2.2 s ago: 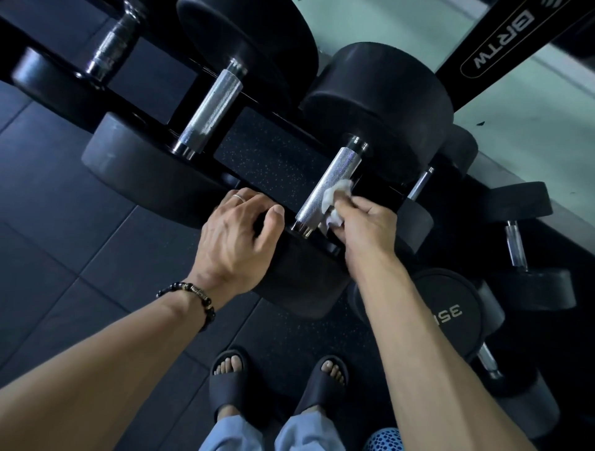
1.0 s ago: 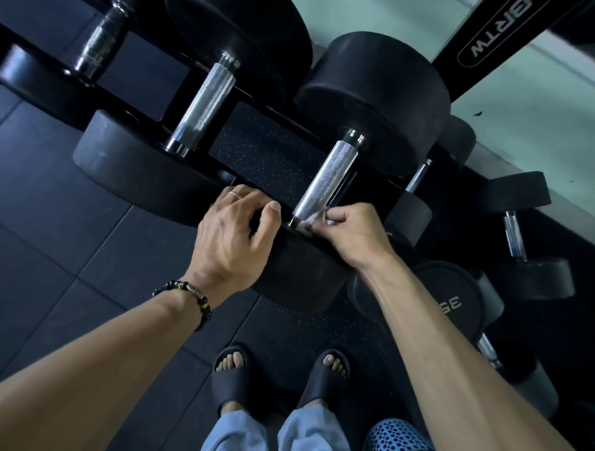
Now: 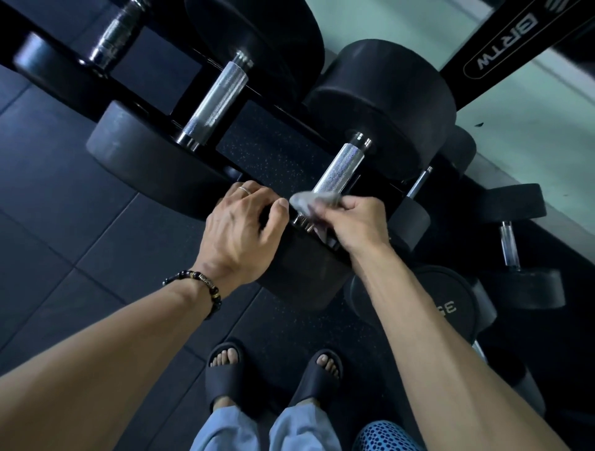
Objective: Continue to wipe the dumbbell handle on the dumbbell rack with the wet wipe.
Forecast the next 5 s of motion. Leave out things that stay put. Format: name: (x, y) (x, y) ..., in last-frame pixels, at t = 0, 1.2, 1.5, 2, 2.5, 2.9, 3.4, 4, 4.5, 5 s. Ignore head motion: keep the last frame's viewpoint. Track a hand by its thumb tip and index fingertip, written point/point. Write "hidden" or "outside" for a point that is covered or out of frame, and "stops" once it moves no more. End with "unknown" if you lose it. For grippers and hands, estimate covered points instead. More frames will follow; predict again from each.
white wet wipe: (313, 203) (345, 161) (352, 154) (335, 187) (354, 152) (331, 191) (322, 210) (334, 217) (301, 181) (316, 180)
left hand: (279, 196)/(281, 216) (292, 195)/(291, 169) (291, 195)/(290, 176) (289, 194)/(290, 182) (289, 197)/(290, 182) (288, 196)/(289, 184) (288, 196)/(290, 186) (306, 184)/(303, 157) (297, 153)/(307, 157) (305, 184)/(305, 165)
right hand: (305, 205)/(316, 214) (348, 161)/(335, 164) (347, 155)/(336, 155) (338, 187)/(322, 189) (349, 161)/(340, 152) (330, 188)/(316, 199) (333, 199)/(333, 221) (332, 208)/(319, 193) (315, 213)/(307, 176) (325, 192)/(327, 179)

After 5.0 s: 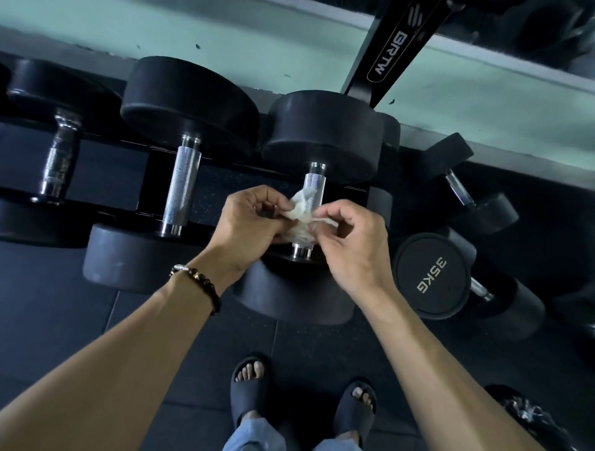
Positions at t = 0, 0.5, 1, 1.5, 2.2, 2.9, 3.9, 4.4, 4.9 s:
white wet wipe: (302, 219) (285, 212) (303, 194) (307, 202) (303, 202) (312, 206) (300, 247) (302, 214) (299, 203)
left hand: (294, 225)/(290, 212) (290, 213)/(274, 192) (307, 204)/(304, 194) (308, 202)/(310, 201) (312, 198)/(310, 208) (319, 202)/(312, 208) (300, 253)/(288, 254) (306, 216)/(305, 218) (310, 208)/(310, 213)
right hand: (313, 225)/(311, 215) (326, 243)/(311, 226) (331, 243)/(316, 235) (334, 246)/(315, 243) (338, 246)/(315, 248) (336, 249)/(316, 253) (336, 250)/(317, 250) stops

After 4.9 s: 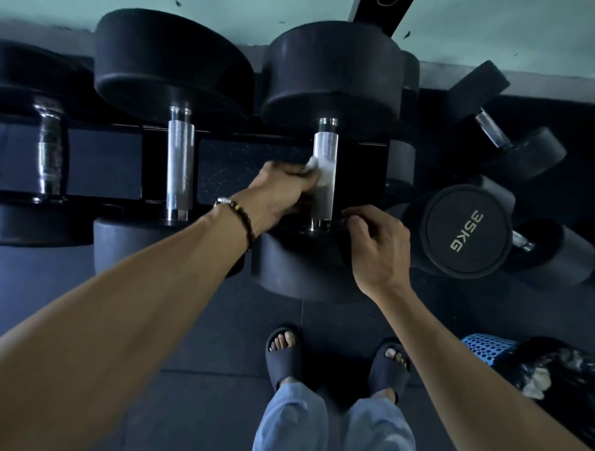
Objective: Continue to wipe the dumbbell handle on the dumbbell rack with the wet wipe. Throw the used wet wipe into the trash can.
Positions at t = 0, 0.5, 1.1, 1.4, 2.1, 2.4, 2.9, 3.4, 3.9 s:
white wet wipe: (311, 169) (313, 171) (318, 164) (326, 163) (316, 158) (322, 137) (324, 134) (315, 192) (416, 230)
left hand: (324, 173)/(324, 180) (321, 166)/(327, 170) (309, 175)/(323, 178) (307, 173)/(330, 174) (311, 159)/(325, 175) (320, 131)/(315, 144) (336, 134)/(322, 158) (331, 187)/(311, 205) (441, 235)/(415, 217)
right hand: (355, 216)/(337, 216) (358, 218)/(337, 219) (357, 219)/(337, 223) (358, 219)/(339, 225) (357, 220)/(338, 226) (365, 217)/(339, 218) (365, 218)/(339, 221) (364, 214)/(343, 229) (398, 239)/(412, 215)

